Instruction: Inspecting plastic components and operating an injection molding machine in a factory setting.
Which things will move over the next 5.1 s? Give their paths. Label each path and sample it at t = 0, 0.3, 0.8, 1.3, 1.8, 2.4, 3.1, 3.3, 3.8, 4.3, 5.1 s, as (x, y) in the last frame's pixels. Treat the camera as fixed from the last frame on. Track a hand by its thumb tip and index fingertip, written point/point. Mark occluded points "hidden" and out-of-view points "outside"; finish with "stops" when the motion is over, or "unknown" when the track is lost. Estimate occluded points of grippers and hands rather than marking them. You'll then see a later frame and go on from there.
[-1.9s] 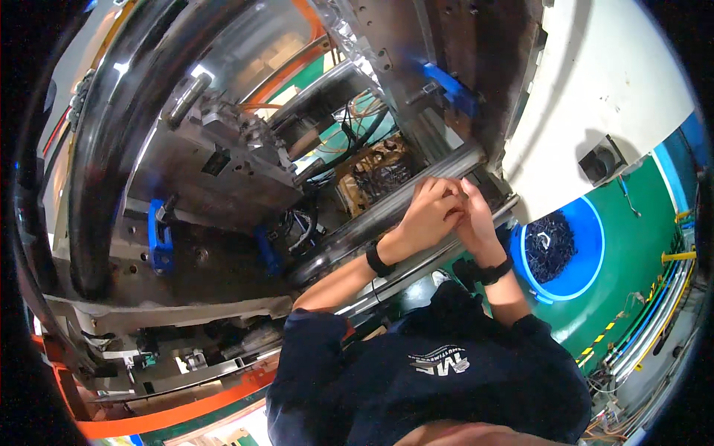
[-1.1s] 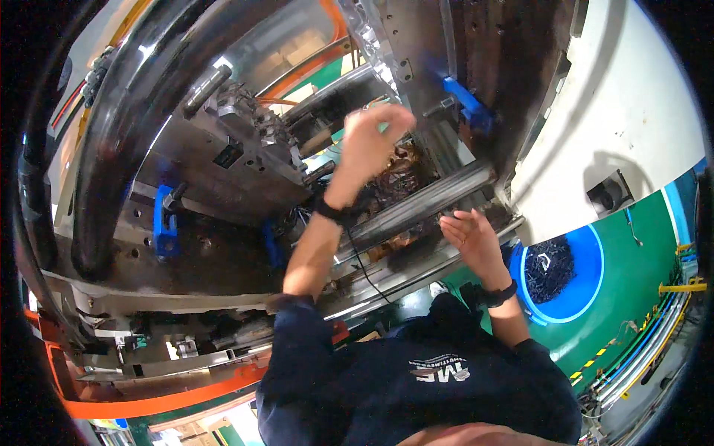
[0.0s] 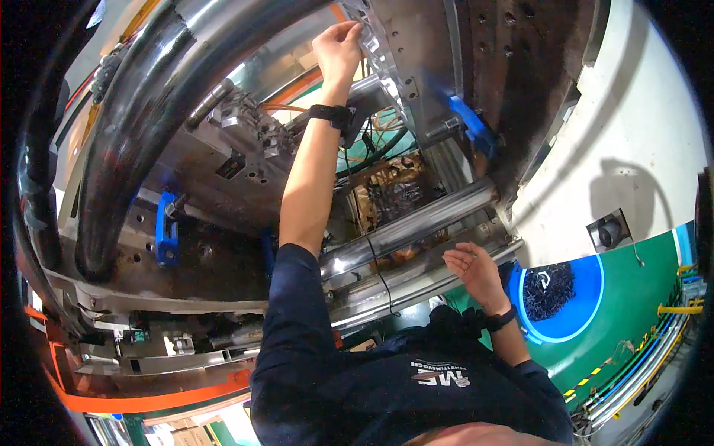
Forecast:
left hand: (357, 26)/(354, 25) (358, 49)/(360, 51) (366, 47)/(367, 51) (366, 48)/(367, 52) (356, 48)/(370, 59) (417, 119)/(414, 119) (466, 255)/(469, 249) (442, 185)/(444, 185) (368, 63)/(369, 63) (376, 61)/(374, 64) (370, 61)/(368, 63)
right hand: (473, 245)/(459, 246) (477, 247)/(463, 247) (480, 251)/(465, 252) (476, 249)/(461, 251) (476, 247)/(461, 250) (493, 224)/(472, 224) (489, 216)/(465, 218) (491, 216)/(467, 219) (478, 229)/(460, 235) (474, 230)/(457, 235) (468, 232)/(451, 238)

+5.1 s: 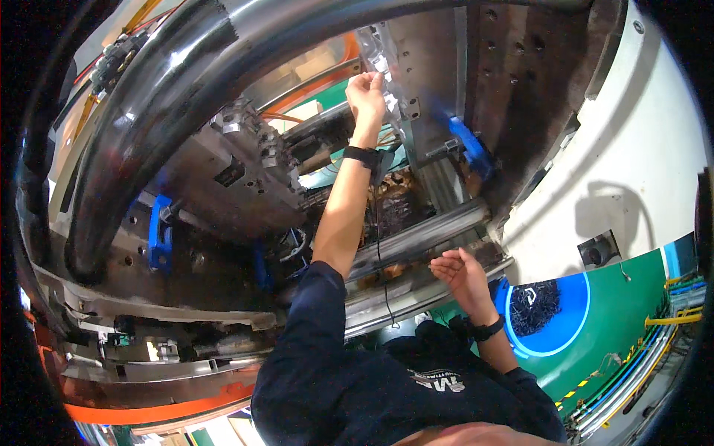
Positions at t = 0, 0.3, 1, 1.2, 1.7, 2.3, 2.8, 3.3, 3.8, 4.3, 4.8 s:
orange sliding safety door with window and black handle: (158, 416) (158, 416) (158, 416) (158, 416) (158, 416) (158, 416) (158, 416) (267, 371) (333, 356) (398, 384) (328, 386)
left hand: (377, 75)/(376, 77) (388, 89)/(386, 75) (393, 98)/(387, 74) (388, 98)/(383, 76) (376, 61)/(366, 39) (371, 75)/(362, 61) (361, 371)/(359, 365) outside outside (358, 437)/(355, 435) (358, 434)/(355, 433)
right hand: (463, 249)/(446, 254) (465, 249)/(449, 254) (459, 253)/(445, 256) (458, 254)/(445, 258) (459, 258)/(447, 259) (457, 259)/(445, 258) (385, 317)/(380, 314) (297, 375)/(313, 367) (384, 360)/(396, 349) (519, 289)/(518, 278) (558, 314)/(551, 305)

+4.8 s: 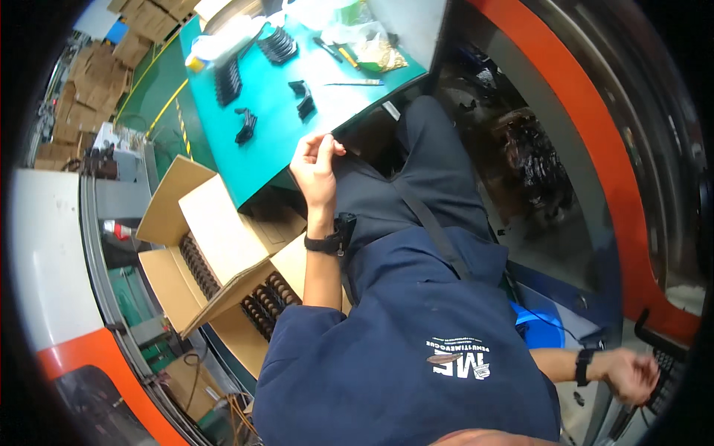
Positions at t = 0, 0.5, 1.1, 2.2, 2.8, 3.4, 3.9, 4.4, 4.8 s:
black curved plastic clamp: (306, 103) (306, 103) (319, 104) (358, 113) (387, 123) (394, 123) (387, 120) (383, 105) (379, 101)
trimming knife with tape-wrapped handle: (358, 83) (358, 83) (358, 83) (387, 77) (425, 86) (442, 84) (429, 83) (426, 78) (421, 76)
left hand: (330, 137)/(330, 133) (321, 103)/(302, 97) (328, 104)/(316, 99) (355, 124)/(351, 113) (385, 130)/(352, 103) (392, 128)/(357, 99) (388, 130)/(349, 99) (370, 125)/(344, 102) (370, 127)/(346, 104)
right hand: (650, 387)/(655, 373) (385, 8)/(378, 19) (378, 15)/(373, 28) (376, 91)/(373, 94) (427, 78)/(400, 94) (436, 94)/(415, 99) (416, 101)/(407, 100) (401, 115)/(397, 93) (395, 110)/(394, 90)

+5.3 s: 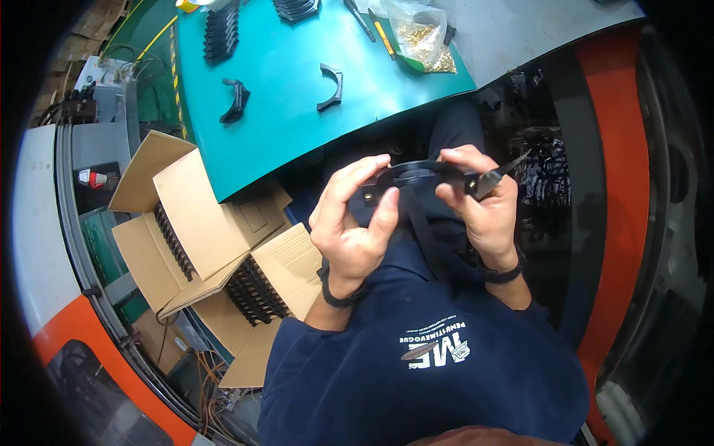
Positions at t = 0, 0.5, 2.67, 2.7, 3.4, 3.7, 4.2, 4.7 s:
black curved plastic clamp: (417, 173) (399, 179) (376, 239) (371, 241) (365, 231) (373, 231) (377, 248) (371, 247)
trimming knife with tape-wrapped handle: (491, 180) (467, 191) (472, 188) (466, 189) (424, 184) (424, 182) (447, 176) (434, 174)
left hand: (389, 188)/(372, 159) (405, 182)/(382, 148) (322, 239)/(336, 191) (312, 240)/(328, 193) (336, 219)/(354, 203) (352, 220)/(369, 204) (333, 257)/(340, 222) (319, 265)/(324, 225)
right hand: (434, 196)/(441, 149) (425, 203)/(413, 180) (433, 190)/(430, 172) (425, 191)/(425, 173) (364, 202)/(372, 182) (374, 198)/(376, 184) (432, 175)/(389, 180) (414, 168)/(375, 173)

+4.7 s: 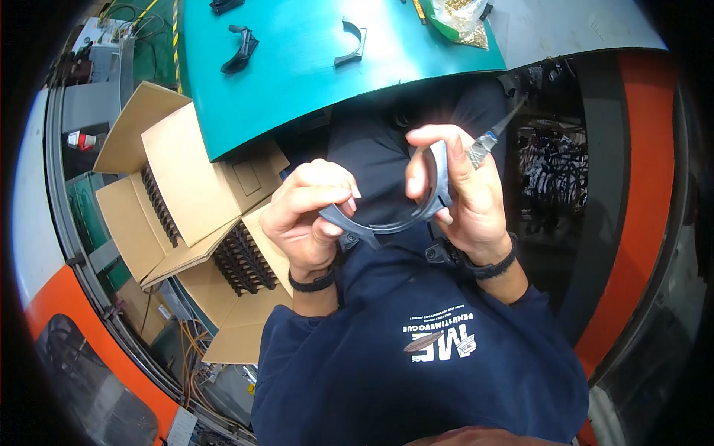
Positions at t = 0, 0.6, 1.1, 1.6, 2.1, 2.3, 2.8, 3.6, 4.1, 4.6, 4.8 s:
black curved plastic clamp: (402, 224) (377, 197) (379, 197) (386, 194) (401, 185) (401, 192) (399, 202) (387, 214) (384, 213) (371, 174) (365, 169)
trimming knife with tape-wrapped handle: (482, 148) (474, 166) (470, 162) (463, 159) (462, 153) (457, 159) (451, 164) (451, 193) (451, 192) (443, 163) (457, 142)
left hand: (338, 243)/(345, 192) (331, 227)/(326, 188) (338, 226)/(330, 188) (345, 227)/(326, 187) (393, 220)/(375, 208) (398, 232)/(377, 211) (402, 240)/(384, 225) (327, 247)/(326, 207) (324, 237)/(325, 200) (315, 167)/(323, 134) (312, 154)/(320, 126)
right hand: (461, 137)/(411, 137) (423, 169)/(403, 126) (421, 163)/(404, 131) (417, 161)/(399, 127) (407, 161)/(395, 128) (402, 165)/(390, 135) (396, 174)/(385, 143) (390, 217)/(385, 151) (384, 216)/(388, 156) (392, 170)/(394, 151) (427, 128)/(408, 117)

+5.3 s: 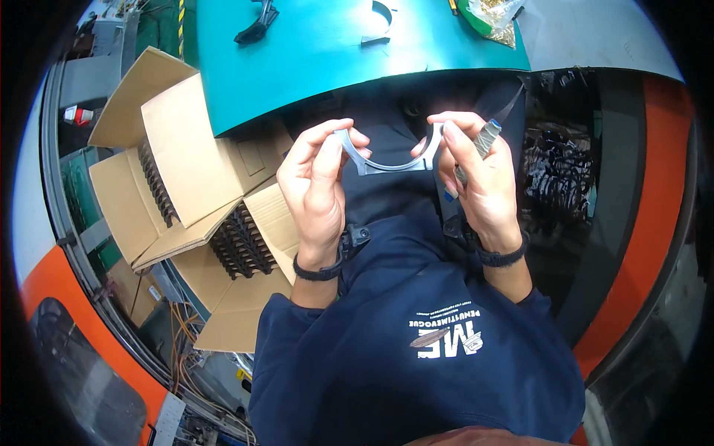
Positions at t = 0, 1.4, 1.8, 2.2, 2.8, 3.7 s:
black curved plastic clamp: (393, 167) (393, 165) (389, 154) (411, 130) (423, 142) (399, 165)
trimming knife with tape-wrapped handle: (485, 139) (490, 153) (488, 160) (512, 171) (519, 188) (498, 159)
left hand: (330, 141)/(345, 120) (333, 152)/(343, 120) (336, 167)/(324, 125) (363, 164)/(345, 144) (385, 205)/(381, 207) (347, 148)/(337, 141)
right hand: (451, 126)/(433, 122) (435, 151)/(438, 116) (425, 167)/(430, 130) (442, 159)/(450, 133) (453, 168)/(474, 153) (437, 160)/(442, 107)

